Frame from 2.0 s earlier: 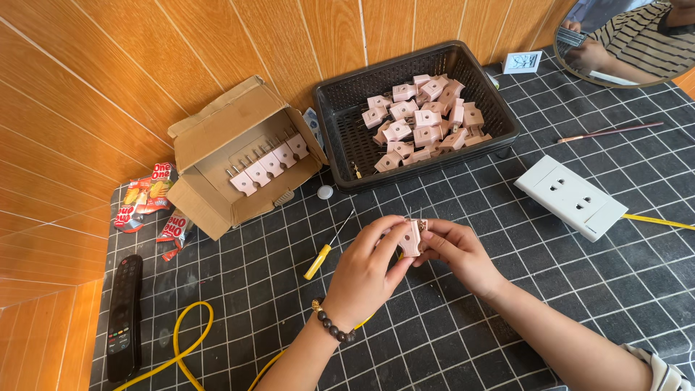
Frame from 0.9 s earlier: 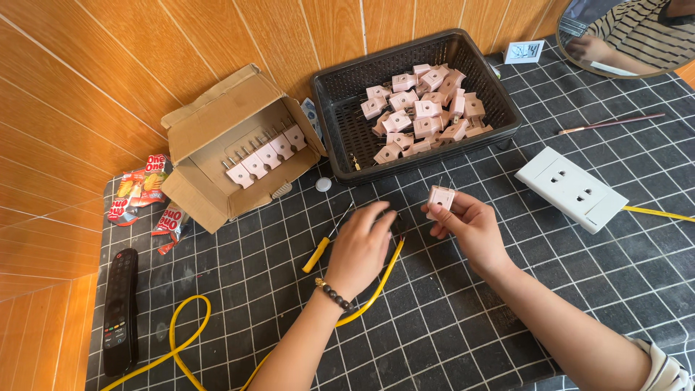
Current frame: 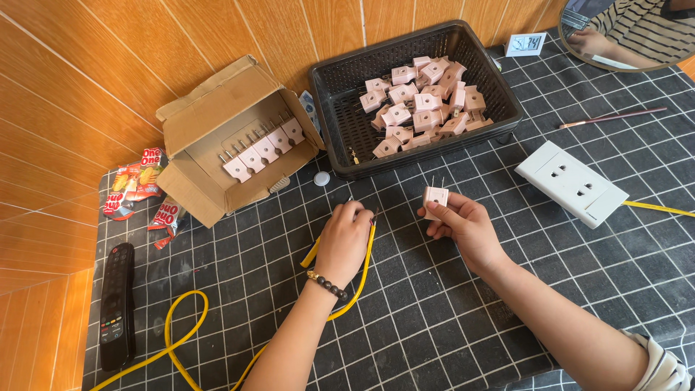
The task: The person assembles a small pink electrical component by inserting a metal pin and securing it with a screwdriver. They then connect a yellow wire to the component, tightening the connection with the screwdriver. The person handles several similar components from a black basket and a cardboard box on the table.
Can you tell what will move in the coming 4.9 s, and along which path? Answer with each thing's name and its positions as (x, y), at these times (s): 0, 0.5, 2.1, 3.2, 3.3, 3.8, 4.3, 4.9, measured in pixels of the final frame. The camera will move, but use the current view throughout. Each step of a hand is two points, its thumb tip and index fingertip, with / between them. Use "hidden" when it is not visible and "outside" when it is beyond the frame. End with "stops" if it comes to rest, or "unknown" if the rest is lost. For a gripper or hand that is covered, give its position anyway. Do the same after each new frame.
pink two-pin plug: (435, 200) (435, 202) (431, 206) (428, 209) (423, 213) (407, 226) (407, 225) (413, 220)
left hand: (363, 226)/(369, 217) (359, 223)/(369, 204) (382, 247)/(387, 242) (384, 237)/(384, 230) (392, 235)/(393, 227) (404, 234)/(408, 228) (402, 236)/(394, 220) (351, 253)/(347, 231)
right hand: (428, 203)/(424, 199) (427, 205)/(423, 203) (424, 209)/(420, 208) (420, 214)/(416, 211) (415, 219)/(411, 213) (402, 242)/(397, 223) (400, 245)/(397, 218) (408, 237)/(406, 212)

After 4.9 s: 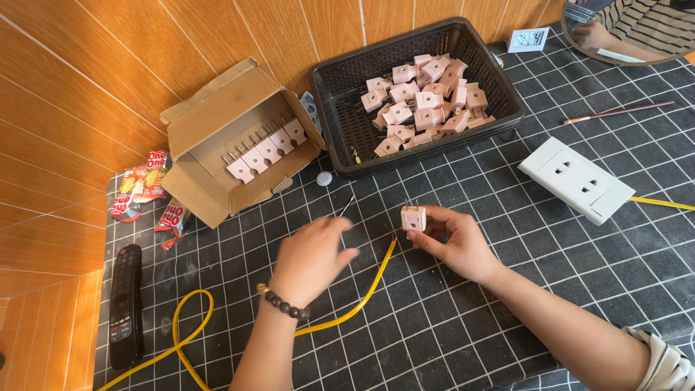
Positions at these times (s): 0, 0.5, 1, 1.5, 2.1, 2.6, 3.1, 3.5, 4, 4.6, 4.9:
pink two-pin plug: (414, 219) (420, 214) (437, 201) (448, 193) (443, 197) stops
yellow-handled screwdriver: (326, 237) (326, 237) (335, 218) (365, 231) (390, 242) (392, 237) (394, 238) (395, 241) (391, 234) (393, 234) (397, 237)
left hand: (352, 254)/(348, 231) (316, 263)/(306, 249) (330, 228)/(332, 212) (365, 236)/(362, 223) (398, 250)/(384, 237) (400, 245)/(385, 237) (403, 244)/(388, 236) (408, 246)/(390, 238) (390, 243)/(398, 238) (390, 241)/(399, 228) (391, 240)/(400, 227)
right hand: (409, 237)/(407, 211) (413, 230)/(412, 208) (426, 212)/(425, 195) (436, 203)/(435, 191) (432, 209)/(429, 198) stops

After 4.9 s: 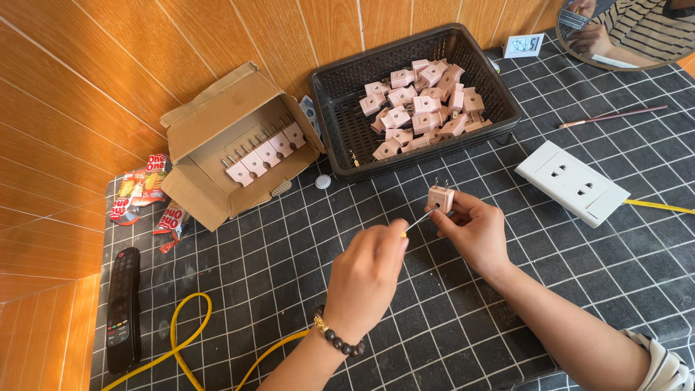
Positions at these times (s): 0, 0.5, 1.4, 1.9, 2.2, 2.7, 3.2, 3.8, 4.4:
pink two-pin plug: (440, 201) (438, 201) (438, 203) (436, 203) (438, 203) (437, 205) (444, 201) (441, 203) (415, 226)
yellow-handled screwdriver: (400, 236) (399, 236) (399, 234) (402, 236) (401, 238) (404, 240) (396, 232) (400, 229) (367, 224)
left hand: (393, 239)/(402, 226) (399, 243)/(401, 222) (397, 241)/(401, 243) (394, 243)/(409, 237) (395, 240)/(413, 240) (405, 242)/(416, 245) (401, 239)/(395, 233) (401, 243)/(409, 231) (387, 228)/(383, 215)
right hand: (430, 210)/(432, 195) (429, 212)/(431, 197) (428, 213)/(430, 197) (427, 214)/(431, 197) (428, 213)/(430, 201) (429, 216)/(435, 213) (436, 211)/(448, 220) (435, 213)/(442, 216) (410, 241)/(409, 221)

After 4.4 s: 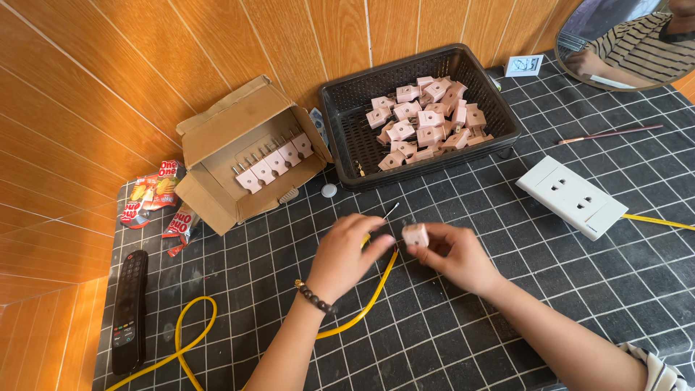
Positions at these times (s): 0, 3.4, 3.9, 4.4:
pink two-pin plug: (415, 237) (220, 191) stops
pink two-pin plug: hidden hidden (361, 170) (404, 278)
yellow-handled screwdriver: (368, 234) (350, 236) stops
left hand: (387, 238)/(384, 225) (375, 148)/(361, 136) (363, 178)/(361, 164) (405, 288)/(406, 274)

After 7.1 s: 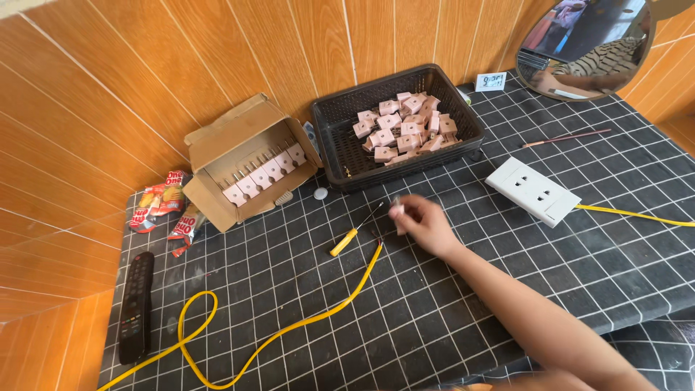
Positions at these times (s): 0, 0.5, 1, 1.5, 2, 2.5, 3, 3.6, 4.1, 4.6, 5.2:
pink two-pin plug: (399, 217) (397, 216) (410, 199) (402, 204) (399, 206) (396, 208) (399, 207) (395, 212) (392, 215) (395, 208) (403, 207)
yellow-handled screwdriver: (352, 234) (353, 240) (347, 241) (351, 246) (355, 246) (353, 246) (351, 244) (346, 243) (339, 247) (346, 245) (347, 247)
right hand: (392, 215)/(394, 206) (397, 206)/(391, 204) (421, 189)/(402, 185) (413, 201)/(394, 184) (411, 205)/(394, 188) (406, 212)/(395, 191) (401, 221)/(399, 190) (394, 228)/(394, 196) (392, 232)/(389, 200) (393, 223)/(392, 192) (413, 202)/(393, 188)

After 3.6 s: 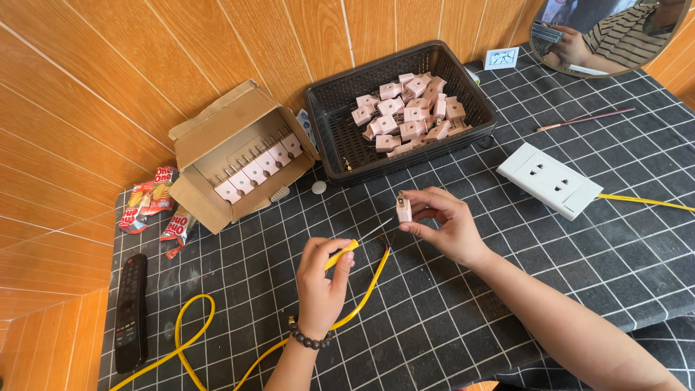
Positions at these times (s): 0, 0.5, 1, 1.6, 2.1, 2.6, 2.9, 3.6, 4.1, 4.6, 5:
left hand: (347, 254)/(349, 241) (335, 246)/(346, 245) (357, 254)/(351, 236) (354, 260)/(352, 245) (357, 261)/(358, 249) (356, 260)/(361, 249) (358, 262)/(362, 248) (353, 253)/(352, 244) (353, 254)/(356, 243) (355, 253)/(354, 236) (339, 248)/(349, 242)
right hand: (403, 229)/(402, 194) (401, 233)/(397, 198) (402, 222)/(400, 188) (424, 200)/(401, 185) (420, 205)/(397, 190) (416, 214)/(402, 192) (414, 220)/(405, 197) (404, 226)/(401, 203) (407, 224)/(405, 199) (407, 223)/(405, 198) (404, 229)/(401, 203)

